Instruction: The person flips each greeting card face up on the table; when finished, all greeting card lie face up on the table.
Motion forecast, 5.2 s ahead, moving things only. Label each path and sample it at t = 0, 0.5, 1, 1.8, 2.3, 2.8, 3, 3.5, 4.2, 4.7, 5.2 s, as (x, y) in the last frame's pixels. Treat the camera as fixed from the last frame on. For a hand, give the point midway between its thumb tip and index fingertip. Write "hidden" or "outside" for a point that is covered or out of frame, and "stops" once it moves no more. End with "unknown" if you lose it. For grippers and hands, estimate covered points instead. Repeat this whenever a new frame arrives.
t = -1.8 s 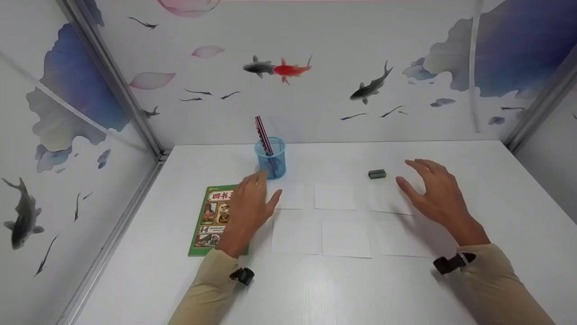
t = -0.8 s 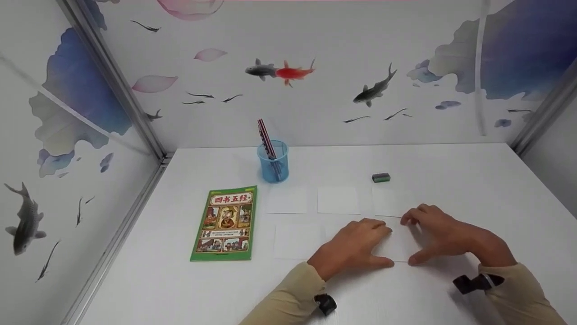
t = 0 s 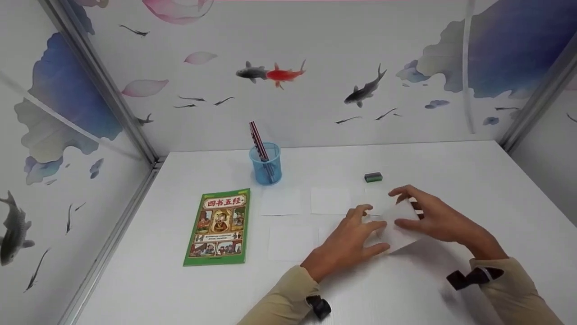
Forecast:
greeting card with pink carnations: (398, 227) (391, 225) (400, 232) (401, 240) hidden hidden hidden hidden (400, 242) stops
greeting card with red calligraphy 桃李满天下: (344, 245) (344, 245) (344, 245) (344, 245) (344, 245) (343, 243) (343, 244) (342, 244) (342, 229) (338, 221) (342, 228)
left hand: (391, 235) (395, 228) (385, 225) (342, 237) (335, 244) (336, 243) (337, 243) (339, 242) (344, 224) (336, 213) (336, 219)
right hand: (394, 211) (383, 210) (391, 221) (381, 226) (350, 240) (349, 241) (347, 241) (352, 243) (348, 212) (347, 206) (352, 215)

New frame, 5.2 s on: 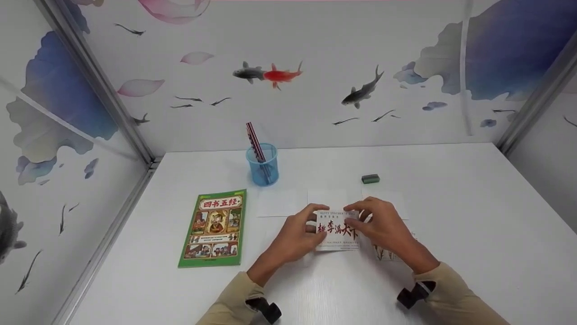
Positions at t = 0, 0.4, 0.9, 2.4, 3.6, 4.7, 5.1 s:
greeting card with red calligraphy 桃李满天下: (338, 230) (339, 242) (341, 244) hidden (342, 244) stops
greeting card with plum blossoms: hidden hidden hidden (286, 244) (280, 223) (281, 235) (280, 235)
left hand: (333, 221) (327, 233) (326, 236) (286, 247) (284, 210) (283, 237) (282, 243)
right hand: (349, 217) (350, 230) (351, 232) (300, 248) (294, 209) (294, 235) (292, 241)

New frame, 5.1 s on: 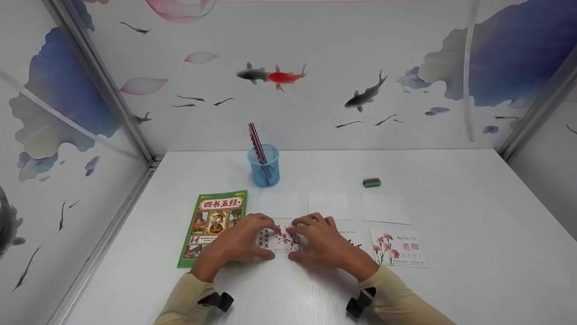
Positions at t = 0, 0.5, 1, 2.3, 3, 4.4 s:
greeting card with red calligraphy 老师您辛苦了: (386, 209) (386, 209) (386, 209) (387, 207) (373, 193) (382, 204)
left hand: (282, 245) (283, 244) (311, 225) (374, 207) (384, 190) (376, 215)
right hand: (293, 243) (293, 237) (347, 211) (394, 200) (378, 184) (391, 199)

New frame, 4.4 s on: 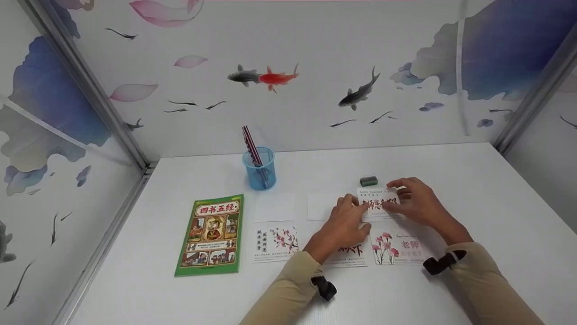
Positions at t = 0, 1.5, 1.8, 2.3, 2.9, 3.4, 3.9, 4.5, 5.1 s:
left hand: (374, 214) (318, 203) (317, 202) (319, 200) (322, 206) (324, 204) (325, 197) (329, 197) (319, 196)
right hand: (389, 197) (353, 203) (342, 204) (342, 205) (340, 205) (335, 205) (342, 186) (335, 189) (344, 193)

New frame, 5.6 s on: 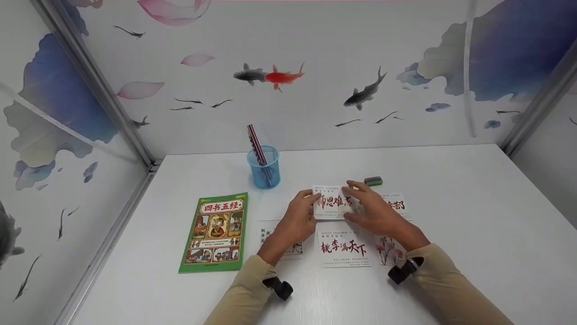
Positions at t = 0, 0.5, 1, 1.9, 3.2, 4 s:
left hand: (322, 204) (327, 212) (327, 212) (274, 209) (283, 202) (281, 199)
right hand: (347, 202) (349, 207) (351, 210) (306, 209) (293, 187) (289, 198)

